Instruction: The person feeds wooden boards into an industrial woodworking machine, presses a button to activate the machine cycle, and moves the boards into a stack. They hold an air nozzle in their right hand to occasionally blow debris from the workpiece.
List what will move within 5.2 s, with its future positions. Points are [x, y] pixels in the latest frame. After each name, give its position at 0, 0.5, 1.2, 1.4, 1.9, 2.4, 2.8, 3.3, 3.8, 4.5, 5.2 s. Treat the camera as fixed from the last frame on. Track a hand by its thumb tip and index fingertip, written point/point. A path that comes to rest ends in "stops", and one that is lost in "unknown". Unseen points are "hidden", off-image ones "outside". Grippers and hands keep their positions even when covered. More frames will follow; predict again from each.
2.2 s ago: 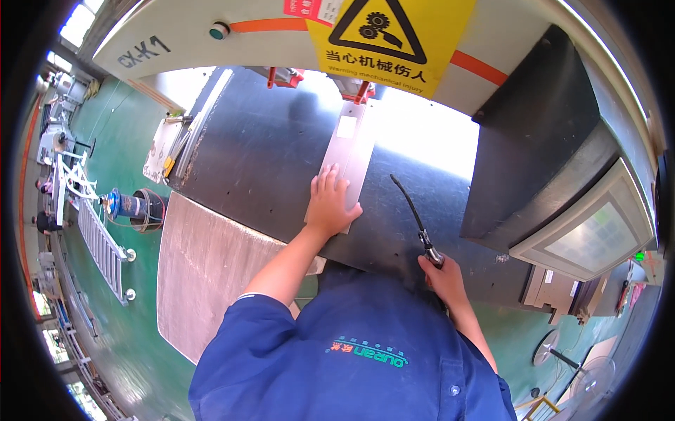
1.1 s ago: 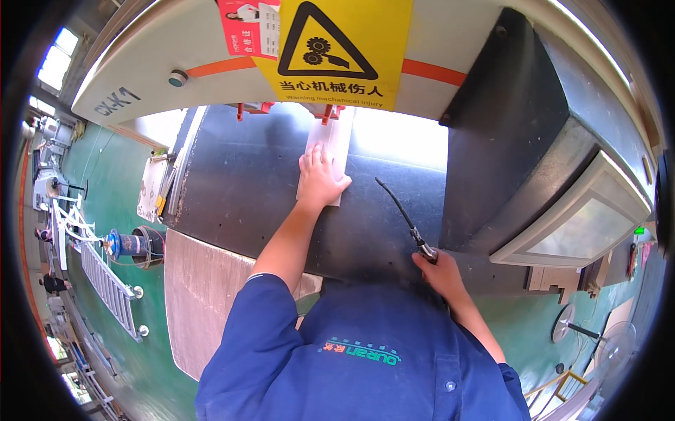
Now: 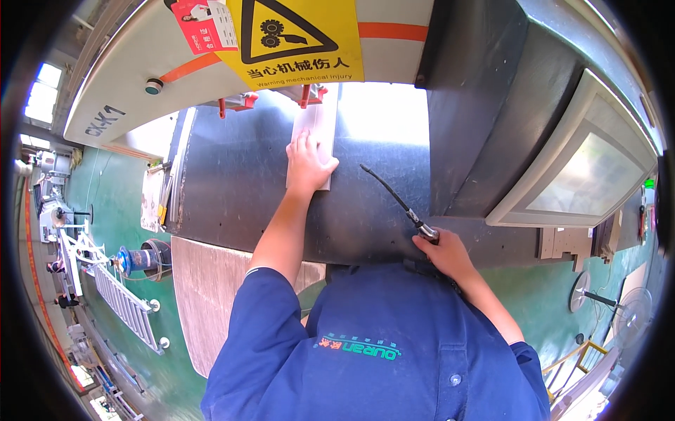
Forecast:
left hand: [332, 159]/[314, 138] [337, 159]/[319, 139] [335, 156]/[314, 136] [332, 145]/[305, 129] [338, 144]/[309, 130] [337, 142]/[308, 130] [286, 138]/[273, 135] [331, 161]/[323, 141] [330, 161]/[322, 141] [331, 156]/[319, 136] [267, 166]/[260, 154]

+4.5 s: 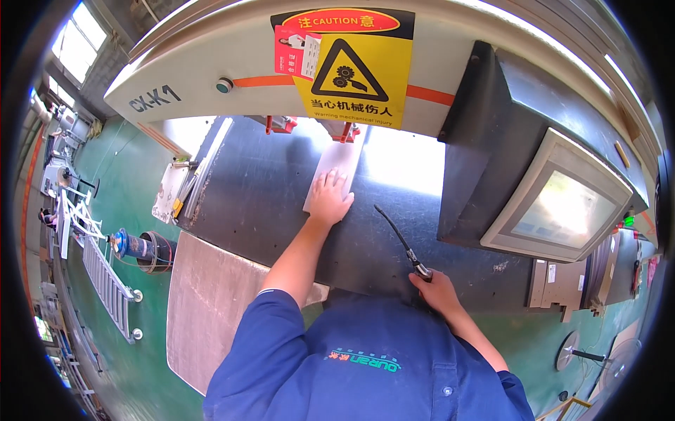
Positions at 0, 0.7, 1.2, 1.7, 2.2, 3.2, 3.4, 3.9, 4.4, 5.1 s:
left hand: [351, 194]/[343, 174] [294, 189]/[290, 177] [315, 219]/[319, 192] [324, 219]/[327, 200] [326, 219]/[326, 200] [351, 182]/[332, 161] [352, 182]/[334, 162] [354, 181]/[333, 161] [251, 128]/[214, 113] [245, 125]/[226, 104]

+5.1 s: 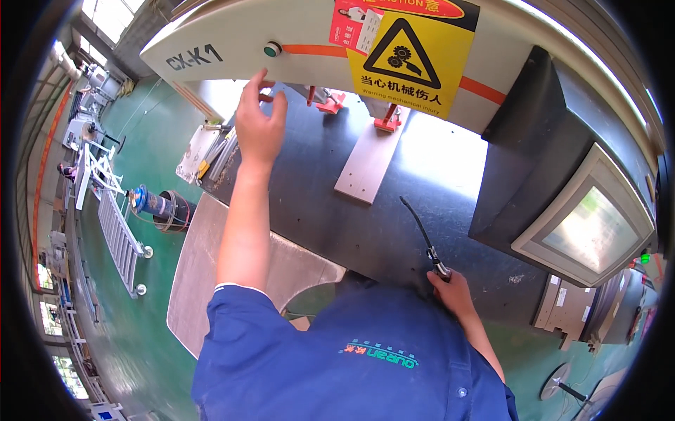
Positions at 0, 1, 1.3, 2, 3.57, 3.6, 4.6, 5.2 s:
air blow gun with long black nozzle: [431, 252] [429, 281] [430, 281] [422, 314] [426, 325] [425, 325] [442, 331] [440, 331]
left hand: [283, 95]/[266, 73] [379, 175]/[371, 155] [379, 175]/[371, 155] [375, 170]/[368, 150] stops
right hand: [430, 274]/[435, 283] [426, 301]/[430, 307] [424, 300]/[429, 307] [414, 333]/[416, 335] [417, 344]/[421, 347] [418, 344]/[421, 347] [429, 348]/[428, 356] [427, 350]/[427, 355]

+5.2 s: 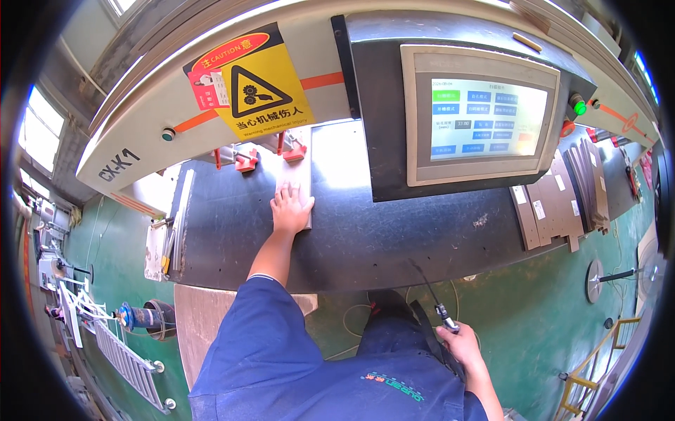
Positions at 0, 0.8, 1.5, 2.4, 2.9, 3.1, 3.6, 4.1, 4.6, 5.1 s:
narrow wooden board with white label: [293, 179] [294, 178] [311, 203] [307, 211] [299, 188] [299, 180] [295, 183] [290, 183] stops
air blow gun with long black nozzle: [440, 308] [431, 314] [420, 312] [427, 317] [427, 313] [427, 311] [426, 312] [423, 313] stops
left hand: [311, 200]/[294, 181] [310, 201]/[293, 182] [326, 204]/[314, 183] [321, 226]/[301, 203] [316, 195]/[294, 181] [315, 187]/[293, 173] [310, 186]/[290, 173] [306, 186]/[286, 172] unknown
right hand: [438, 331]/[441, 335] [432, 336]/[437, 338] [424, 334]/[430, 337] [429, 338]/[435, 339] [430, 333]/[434, 334] [430, 331]/[437, 336] [427, 329]/[433, 334] stops

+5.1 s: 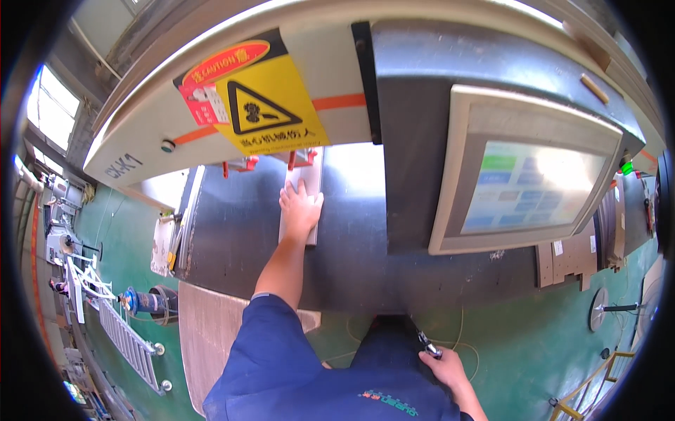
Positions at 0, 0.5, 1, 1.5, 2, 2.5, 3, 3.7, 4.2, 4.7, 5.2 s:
left hand: [319, 194]/[299, 179] [319, 196]/[299, 181] [322, 195]/[301, 180] [322, 195]/[301, 180] [314, 202]/[285, 190] [320, 214]/[290, 196] [205, 165]/[170, 150] [247, 211]/[225, 183] [326, 215]/[294, 197] [319, 208]/[292, 194] [322, 204]/[293, 197]
right hand: [421, 355]/[427, 358] [418, 353]/[427, 358] [417, 353]/[425, 356] [420, 354]/[427, 358] [422, 352]/[429, 354] [423, 352]/[428, 353] [420, 351]/[426, 354] [415, 358]/[421, 363] [424, 365]/[427, 372] [418, 364]/[423, 370] [411, 350]/[418, 355]

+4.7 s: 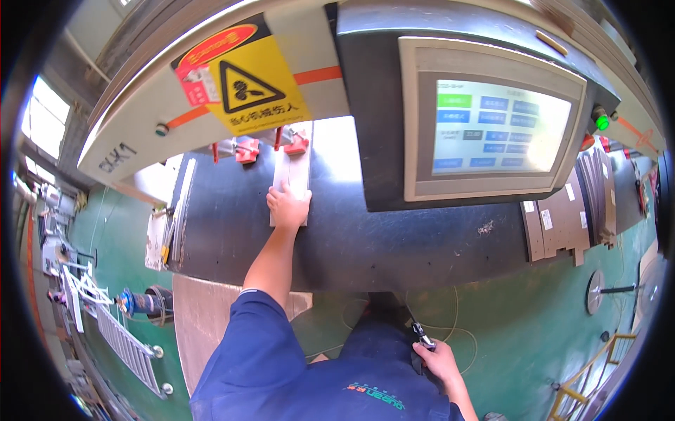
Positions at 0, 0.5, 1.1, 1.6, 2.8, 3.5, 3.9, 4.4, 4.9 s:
air blow gun with long black nozzle: [417, 327] [408, 309] [404, 286] [393, 294] [394, 289] [407, 276] [390, 279] [388, 280] [409, 292]
right hand: [415, 345]/[420, 352] [407, 330]/[414, 336] [407, 307]/[413, 311] [396, 313]/[409, 317] [397, 310]/[406, 313] [407, 296]/[412, 304] [393, 299]/[404, 308] [392, 300]/[403, 307] [408, 314]/[417, 320]

